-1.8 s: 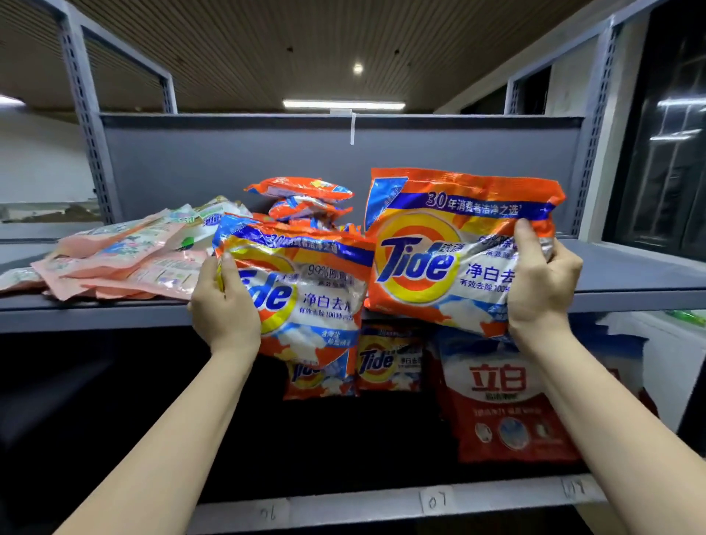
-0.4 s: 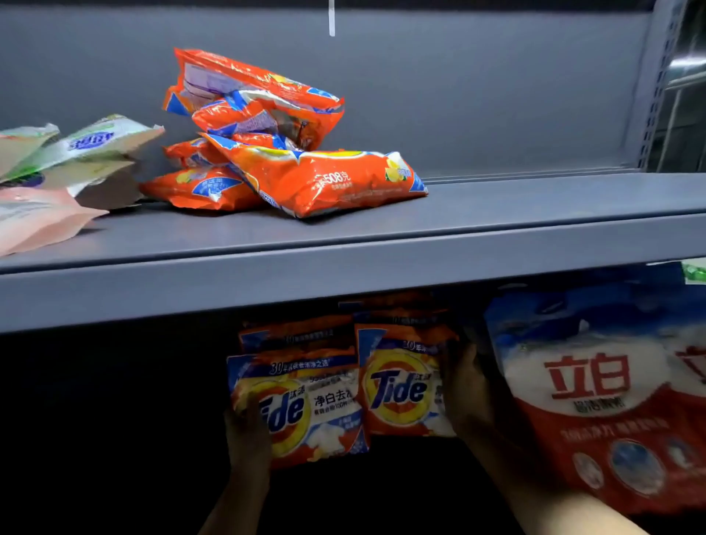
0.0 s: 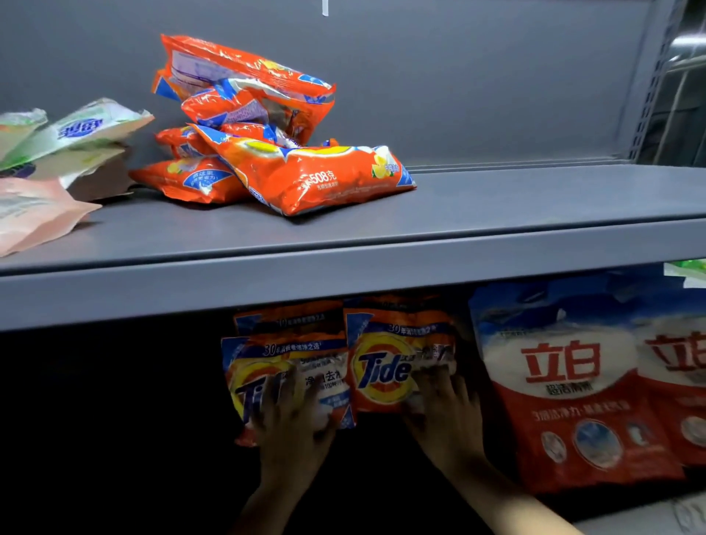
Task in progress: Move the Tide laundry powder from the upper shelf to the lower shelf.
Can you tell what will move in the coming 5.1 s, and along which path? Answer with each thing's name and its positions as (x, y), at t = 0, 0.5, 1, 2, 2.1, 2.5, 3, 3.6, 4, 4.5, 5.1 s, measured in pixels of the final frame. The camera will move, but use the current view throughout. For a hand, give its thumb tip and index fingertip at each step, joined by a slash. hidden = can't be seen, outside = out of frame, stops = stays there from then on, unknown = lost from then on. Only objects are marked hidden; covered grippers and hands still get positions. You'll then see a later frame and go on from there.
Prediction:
orange Tide powder bag: (399, 360) (402, 357) (419, 356) stops
orange Tide powder bag: (249, 73) (249, 73) (249, 73) (249, 73) (249, 73) (244, 73) (250, 41) (266, 169) (219, 162) (271, 300) (284, 440)
orange Tide powder bag: (314, 173) (314, 173) (314, 173) (314, 173) (300, 168) (311, 176) (416, 142) (485, 68) (552, 53) (601, 300) (455, 409)
left hand: (340, 415)/(314, 384) (343, 420)/(340, 365) (345, 395)/(326, 367) (141, 29)/(146, 40) (154, 31)/(150, 46) (182, 25)/(183, 86) (215, 41)/(185, 43) (214, 100)/(227, 124) (46, 22)/(83, 80) (87, 128)/(162, 237) (211, 385)/(215, 385)
right hand: (399, 403)/(409, 369) (418, 400)/(407, 357) (424, 399)/(407, 372) (371, 137)/(385, 136) (351, 142)/(380, 152) (330, 151)/(380, 174) (482, 124)/(498, 110) (530, 33)/(550, 42) outside outside (525, 372)/(516, 374)

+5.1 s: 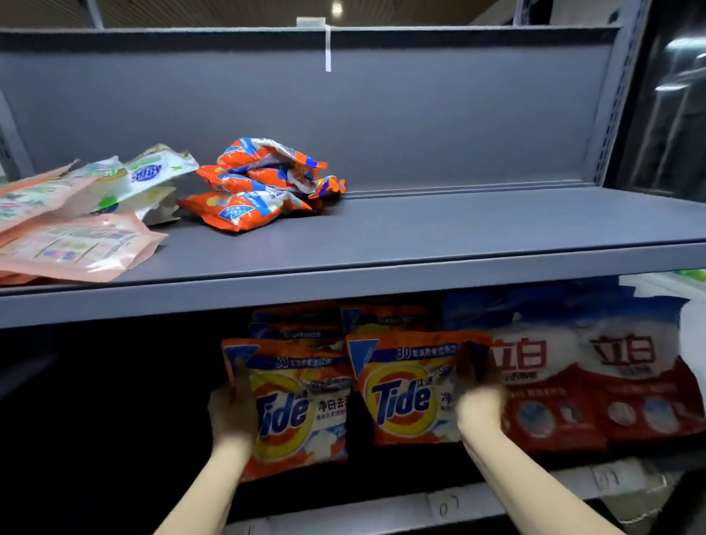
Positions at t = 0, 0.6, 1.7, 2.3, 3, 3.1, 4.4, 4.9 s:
orange Tide powder bag: (289, 406) (295, 386) (296, 382) (289, 371) stops
orange Tide powder bag: (417, 386) (384, 371) (392, 365) (392, 358) stops
orange Tide powder bag: (268, 156) (268, 156) (268, 156) (268, 156) (281, 154) (290, 159) (311, 190) (358, 223)
orange Tide powder bag: (298, 182) (298, 182) (298, 182) (298, 182) (298, 182) (312, 184) (388, 170) (445, 171)
left hand: (238, 358)/(240, 360) (254, 347)/(232, 360) (336, 375)/(323, 341) (291, 318)/(278, 336) (259, 147)/(255, 119) (267, 158)/(267, 126) (240, 159)/(266, 181) (352, 142)/(359, 169)
right hand: (469, 359)/(463, 360) (407, 344)/(433, 317) (388, 394)/(391, 361) (365, 314)/(379, 341) (322, 186)/(339, 206) (316, 183)/(330, 207) (383, 89)/(366, 117) (453, 130)/(436, 129)

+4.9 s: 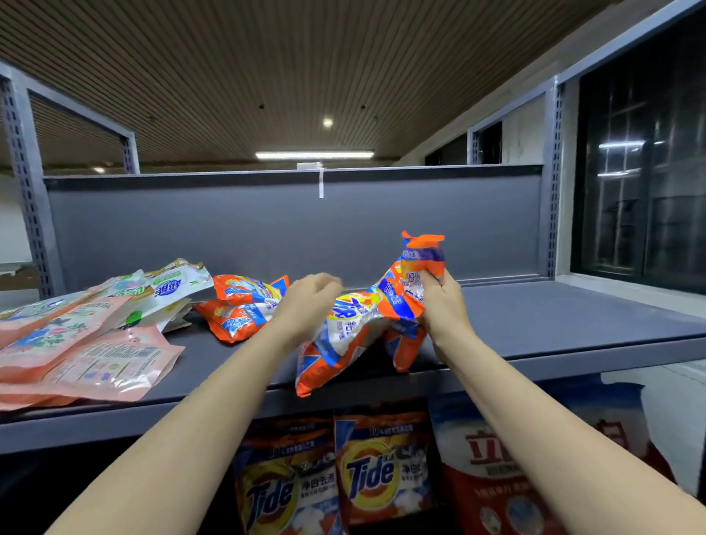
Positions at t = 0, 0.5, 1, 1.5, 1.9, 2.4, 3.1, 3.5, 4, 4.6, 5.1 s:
orange Tide powder bag: (347, 331) (356, 338) (295, 320) (296, 477) outside (285, 526) (284, 515) (284, 508) (283, 488) stops
orange Tide powder bag: (414, 296) (421, 286) (417, 295) (438, 373) (420, 501) (389, 496) (386, 491) (386, 489) (390, 480) stops
orange Tide powder bag: (235, 320) (235, 320) (235, 320) (235, 320) (235, 320) (235, 320) (235, 320) (235, 320) (235, 320) (235, 320) (251, 316)
left hand: (341, 277)/(347, 293) (349, 303)/(338, 310) (226, 299)/(223, 300) (212, 458)/(204, 470) outside/(199, 523) (241, 514)/(226, 527) outside/(329, 498) outside/(332, 492) (321, 493)/(310, 506) (223, 295)/(221, 289) (233, 305)/(243, 290)
right hand: (417, 267)/(404, 266) (435, 270)/(425, 268) (435, 270)/(426, 272) (506, 345)/(510, 384) (467, 463)/(465, 484) (417, 456)/(419, 457) (380, 527)/(389, 473) (384, 518)/(384, 466) (377, 481)/(376, 474) (302, 319)/(311, 335) (286, 305)/(302, 312)

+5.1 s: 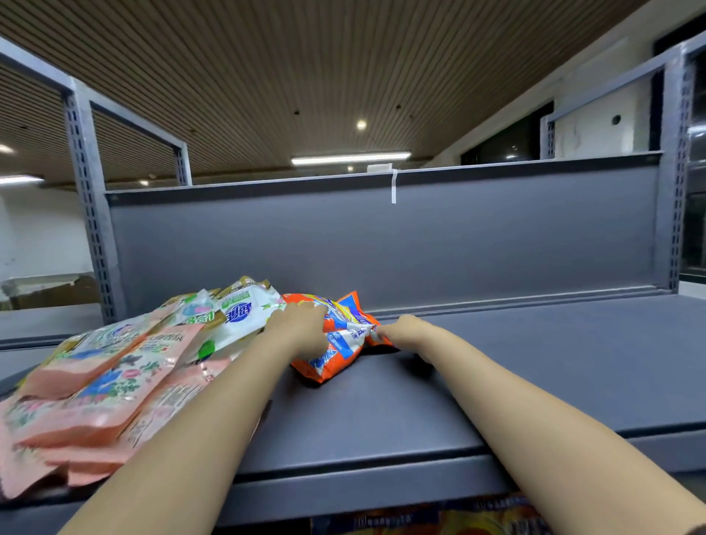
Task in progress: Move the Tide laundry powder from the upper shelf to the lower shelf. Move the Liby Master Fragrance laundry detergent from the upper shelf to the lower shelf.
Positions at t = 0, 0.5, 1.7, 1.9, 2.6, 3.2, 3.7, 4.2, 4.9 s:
orange Tide powder bag: (322, 310) (360, 322) (364, 315) (334, 346) (401, 448) outside outside outside outside
orange Tide powder bag: (336, 349) (376, 360) (497, 321) (522, 328) (701, 393) outside outside outside outside
left hand: (312, 334)/(319, 313) (357, 325)/(354, 322) (315, 284)/(304, 295) (298, 303)/(278, 317) (301, 394)/(328, 431) outside outside outside outside
right hand: (372, 333)/(387, 340) (441, 334)/(435, 344) (519, 276)/(500, 271) (551, 292)/(563, 302) outside outside outside outside outside

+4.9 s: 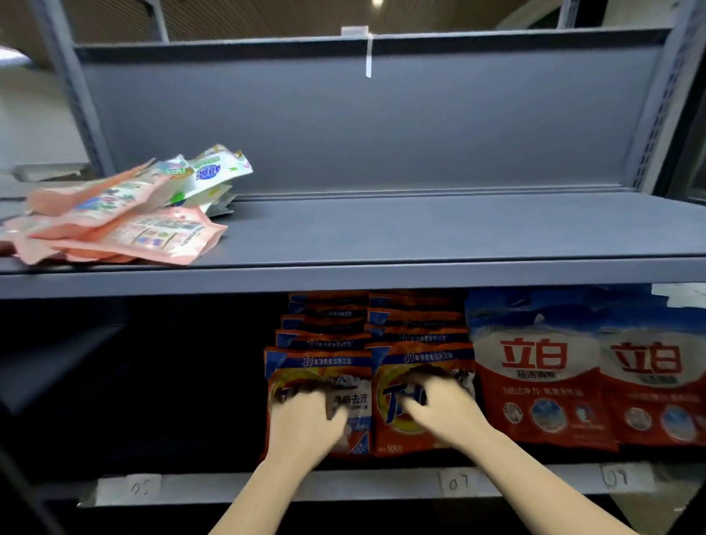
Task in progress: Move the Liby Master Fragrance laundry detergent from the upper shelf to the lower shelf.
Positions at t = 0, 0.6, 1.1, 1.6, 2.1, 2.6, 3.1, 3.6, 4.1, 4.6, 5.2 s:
pink Liby detergent pouch: (160, 237) (160, 237) (160, 237) (154, 233) (119, 227) (204, 223) (181, 158) (188, 177) (246, 175) (248, 163) (194, 309)
pink Liby detergent pouch: (88, 191) (88, 191) (88, 191) (85, 184) (99, 191) (111, 191) (98, 194) (121, 194) (181, 199) (102, 146) (81, 291)
left hand: (346, 392)/(329, 400) (80, 190)/(87, 201) (20, 172)/(16, 173) (54, 179)/(64, 191) (83, 181)/(71, 196) (79, 181)/(61, 193) (76, 188)/(62, 196) (138, 193)/(86, 182) (160, 194)/(162, 193) (90, 156)/(86, 156) (67, 284)/(50, 286)
right hand: (396, 391)/(397, 378) (222, 224)/(230, 235) (190, 216)/(202, 219) (155, 221)/(179, 219) (104, 251)/(108, 242) (217, 221)/(215, 223) (187, 156)/(191, 160) (202, 167)/(195, 172) (263, 176)/(255, 174) (265, 155)/(255, 157) (203, 278)/(207, 286)

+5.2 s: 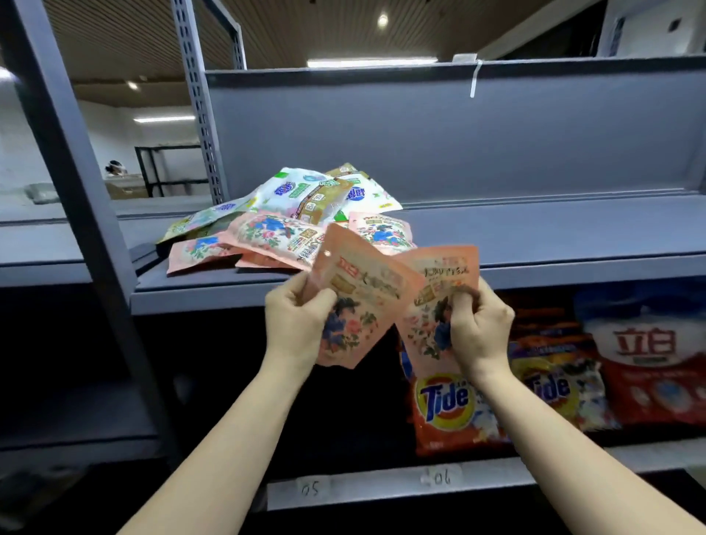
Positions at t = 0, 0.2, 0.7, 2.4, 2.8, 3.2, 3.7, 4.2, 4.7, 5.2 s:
pink Liby detergent pouch: (438, 309) (436, 339) (407, 356) (356, 305) (354, 306) hidden hidden hidden hidden hidden
pink Liby detergent pouch: (355, 296) (366, 346) (338, 340) (355, 330) stops
pink Liby detergent pouch: (382, 234) (382, 234) (382, 234) (382, 234) (382, 234) (382, 234) (382, 234) (384, 239) (408, 221) (397, 197)
pink Liby detergent pouch: (276, 237) (276, 237) (276, 237) (276, 237) (276, 237) (276, 237) (276, 237) (298, 251) (292, 221) (267, 186)
left hand: (324, 290)/(332, 292) (336, 341)/(337, 352) (330, 341)/(325, 339) (353, 348)/(338, 342) (349, 354)/(338, 346) (334, 356)/(323, 349) (292, 221)/(287, 221) (291, 227)/(317, 219) (283, 193)/(284, 193) (234, 183)/(232, 190)
right hand: (462, 279)/(447, 287) (462, 320)/(449, 328) (430, 346)/(423, 345) (353, 351)/(363, 337) (371, 348)/(371, 341) (367, 356)/(370, 344) (393, 217)/(405, 239) (365, 245)/(388, 243) (425, 202)/(426, 194) (415, 199)/(392, 191)

